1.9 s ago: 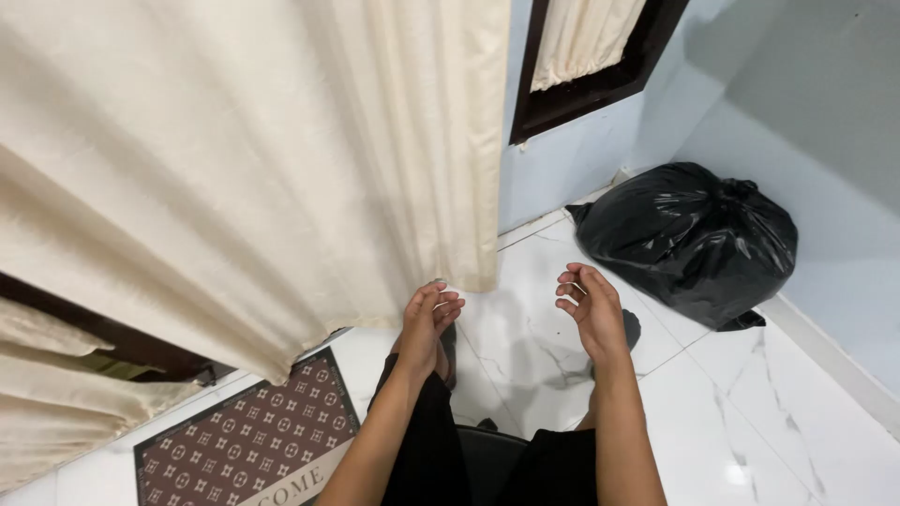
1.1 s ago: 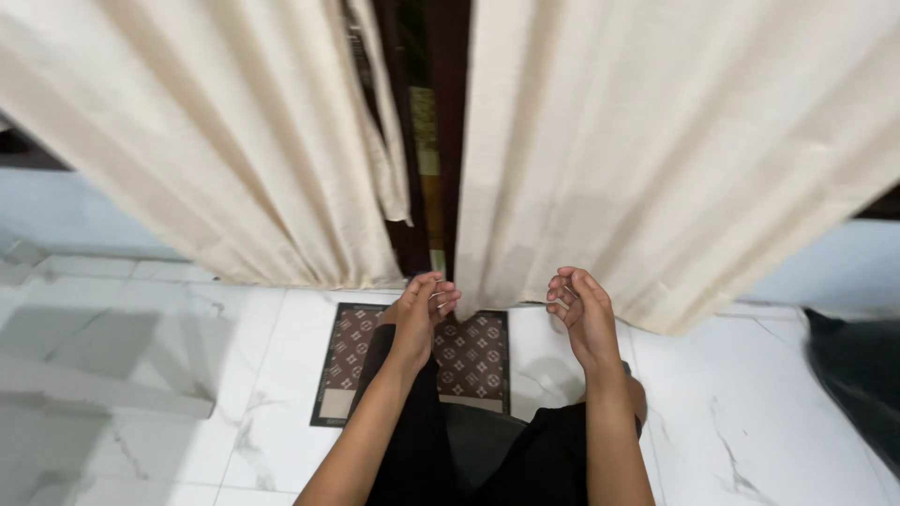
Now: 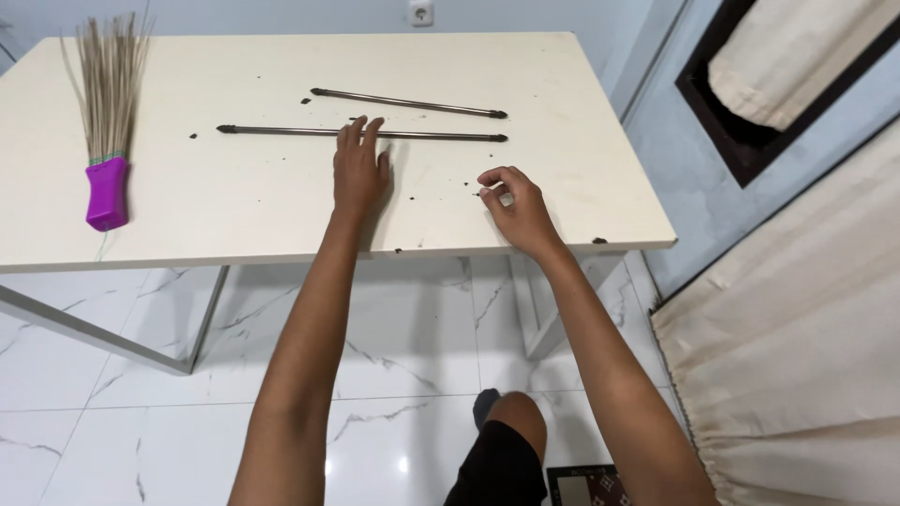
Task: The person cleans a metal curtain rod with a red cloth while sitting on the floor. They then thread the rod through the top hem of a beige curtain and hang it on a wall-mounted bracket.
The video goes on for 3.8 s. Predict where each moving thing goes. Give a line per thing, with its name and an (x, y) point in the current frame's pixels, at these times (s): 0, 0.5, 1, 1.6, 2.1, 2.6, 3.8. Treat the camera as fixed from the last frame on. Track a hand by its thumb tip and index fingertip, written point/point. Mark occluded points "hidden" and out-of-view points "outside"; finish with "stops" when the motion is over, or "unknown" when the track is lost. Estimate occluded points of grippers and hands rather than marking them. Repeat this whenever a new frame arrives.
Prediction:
metal curtain rod, outer tube: (363, 134) (375, 149) (448, 239) outside outside outside hidden
left hand: (383, 155)/(378, 120) (395, 148)/(396, 147) (485, 248)/(494, 238) outside outside outside outside
right hand: (483, 190)/(481, 185) (476, 166)/(473, 166) (537, 253)/(523, 250) outside outside outside unknown

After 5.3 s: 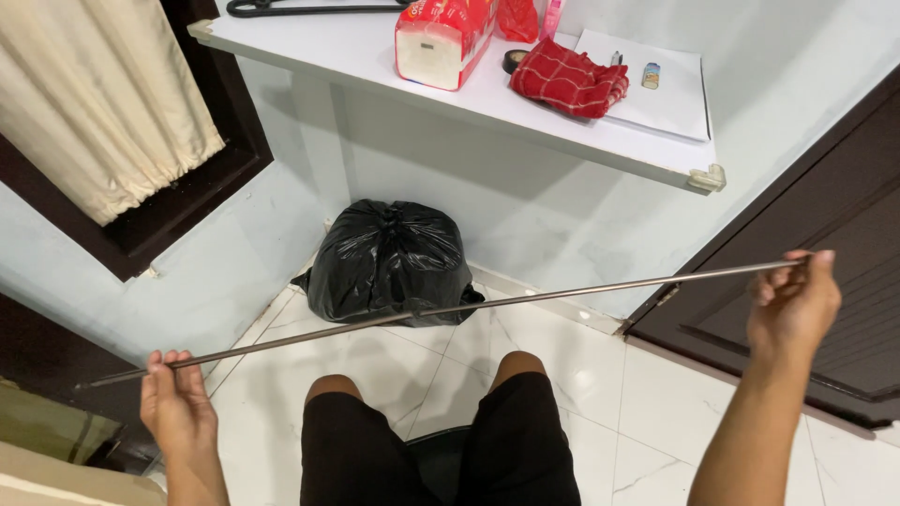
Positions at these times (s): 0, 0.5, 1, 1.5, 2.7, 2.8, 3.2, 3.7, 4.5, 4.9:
metal curtain rod, outer tube: (274, 343) (293, 353) (308, 362) (305, 362) (349, 361) (349, 361) (344, 360) (366, 388) (292, 381) (254, 378)
metal curtain rod, inner tube: (647, 282) (634, 184) (618, 152) (625, 141) (602, 141) stops
red checked cloth: (567, 79) (567, 79) (567, 79) (567, 79) (525, 75) (528, 79) (652, 58) (424, 391) (453, 457) (425, 463)
left hand: (156, 364)/(163, 354) (211, 369)/(213, 361) (223, 373)/(227, 365) (220, 374)/(223, 366) (253, 364)/(257, 356) (253, 366)/(256, 358) (254, 365)/(258, 359) (346, 373)/(351, 366) (245, 356)/(246, 349) (216, 351)/(224, 344)
right hand: (832, 255)/(789, 266) (851, 214)/(810, 214) (799, 175)/(763, 177) (798, 179)/(767, 176) (539, 114)/(548, 79) (550, 109)/(559, 91) (680, 55)/(674, 69) (466, 406)/(433, 384) (453, 459)/(439, 434) (438, 466)/(413, 435)

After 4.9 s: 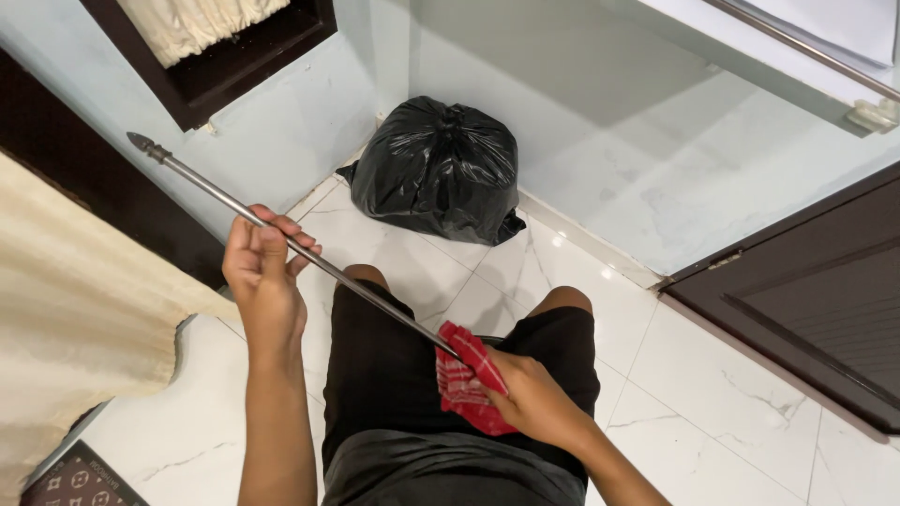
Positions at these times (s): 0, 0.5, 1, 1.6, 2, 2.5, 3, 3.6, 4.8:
metal curtain rod, outer tube: (316, 260) (391, 281) (523, 318) (534, 285) (535, 297) (526, 299) (538, 281) (549, 276) (522, 336)
red checked cloth: (471, 379) (513, 357) (541, 289) (520, 285) (583, 241) (565, 250) (478, 320) (470, 336) (644, 260)
left hand: (282, 224)/(289, 219) (365, 264)/(323, 232) (433, 359)/(424, 373) (448, 370)/(455, 387) (442, 376)/(448, 393) (425, 377)/(431, 388) (410, 372)/(428, 390) (414, 385)/(444, 380) (417, 386)/(396, 392)
right hand: (482, 385)/(463, 351) (526, 353)/(511, 340) (566, 321)/(528, 285) (517, 327)/(511, 292) (571, 282)/(584, 246) (568, 294)/(565, 254) (484, 372)/(476, 327) (478, 381)/(470, 342) (683, 270)/(678, 256)

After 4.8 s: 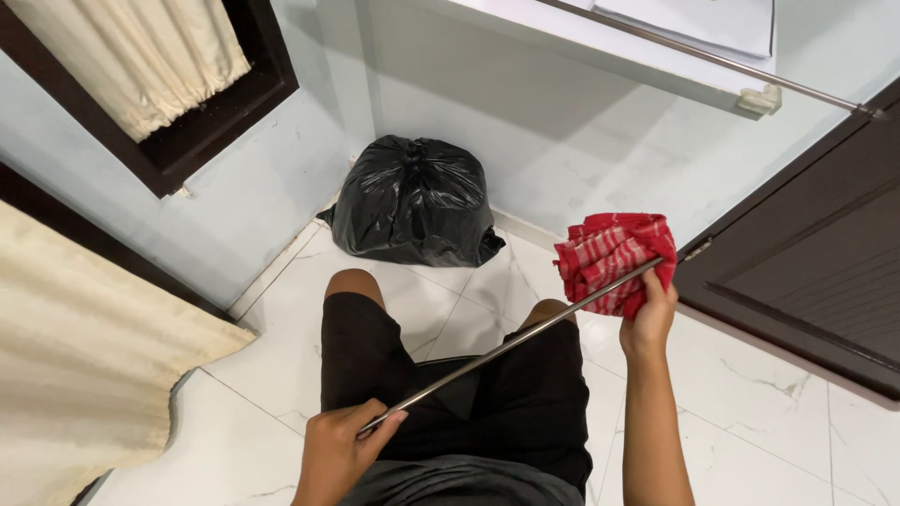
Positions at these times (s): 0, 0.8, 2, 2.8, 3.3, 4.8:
metal curtain rod, outer tube: (499, 350) (513, 347) (566, 297) (547, 281) (549, 305) (580, 291)
red checked cloth: (615, 261) (626, 262) (456, 366) (439, 368) (482, 339) (532, 302)
left hand: (401, 412)/(380, 420) (386, 418)/(368, 439) (450, 381)/(405, 354) (448, 375)/(389, 343) (448, 381)/(398, 333) (460, 375)/(429, 325)
right hand: (650, 267)/(643, 254) (644, 265)/(637, 248) (490, 378)/(474, 361) (472, 380)/(456, 363) (519, 339)/(500, 329) (575, 313)/(552, 297)

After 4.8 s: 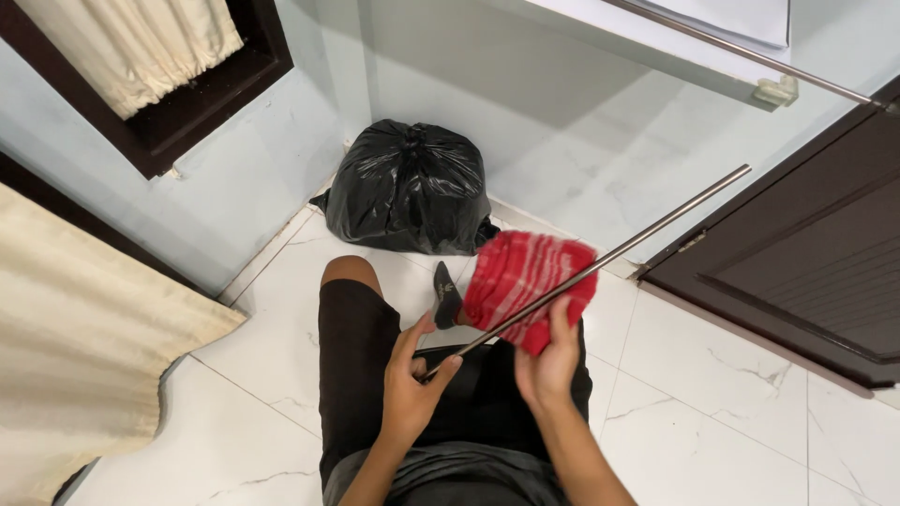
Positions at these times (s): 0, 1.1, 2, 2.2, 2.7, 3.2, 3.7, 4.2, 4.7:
metal curtain rod, outer tube: (577, 277) (542, 314) (473, 352) (467, 356) (453, 369) (453, 369) (410, 245) (353, 218) (481, 345)
red checked cloth: (529, 287) (632, 258) (621, 299) (616, 308) (598, 325) (602, 342) (540, 357) (504, 360) (594, 258)
left hand: (456, 359)/(425, 310) (414, 368)/(410, 366) (353, 390)/(341, 384) (350, 391)/(339, 387) (331, 400)/(324, 400) (335, 392)/(326, 384) (402, 324)/(371, 285) (382, 337)/(398, 350) (395, 412)/(389, 417)
right hand: (572, 298)/(549, 283) (673, 275)/(655, 250) (648, 274)/(634, 285) (621, 300)/(623, 309) (607, 308)/(606, 312) (608, 325)/(605, 323) (551, 339)/(547, 339) (514, 346)/(501, 344) (632, 260)/(609, 246)

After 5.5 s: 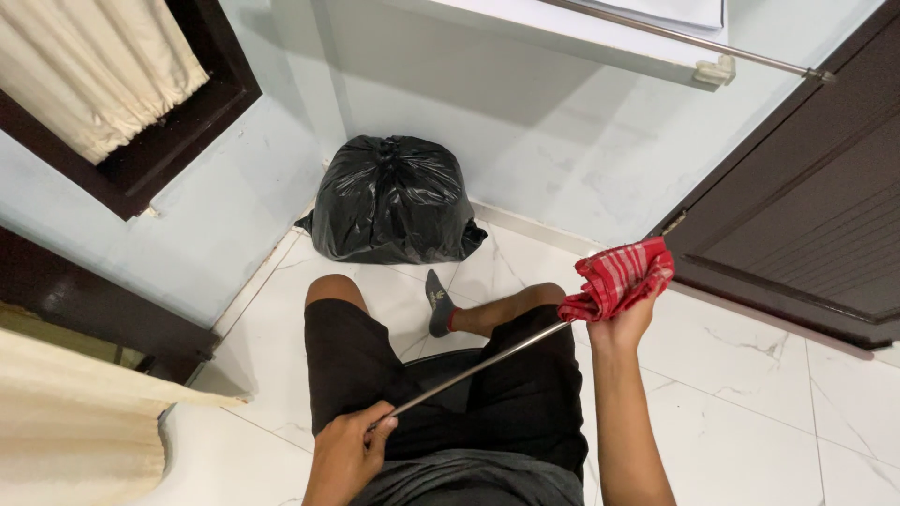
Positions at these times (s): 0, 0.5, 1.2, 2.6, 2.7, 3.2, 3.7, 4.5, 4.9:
metal curtain rod, outer tube: (485, 364) (491, 373) (469, 385) (465, 363) (464, 365) (492, 300) (544, 309) (557, 283) (555, 287)
red checked cloth: (619, 278) (615, 281) (577, 339) (572, 305) (569, 324) (529, 295) (599, 234) (539, 269) (515, 295)
left hand: (390, 414)/(390, 415) (398, 432)/(393, 446) (341, 433)/(333, 447) (360, 419)/(360, 414) (350, 413)/(349, 400) (411, 405)/(421, 375) (443, 401)/(448, 387) (452, 388)/(454, 401) (452, 396)/(443, 417)
right hand: (670, 274)/(640, 252) (664, 269)/(622, 254) (569, 327)/(593, 336) (626, 286)/(598, 299) (591, 287)/(581, 315) (580, 295)/(546, 275) (657, 245)/(627, 215) (604, 269)/(570, 241) (572, 299)/(539, 275)

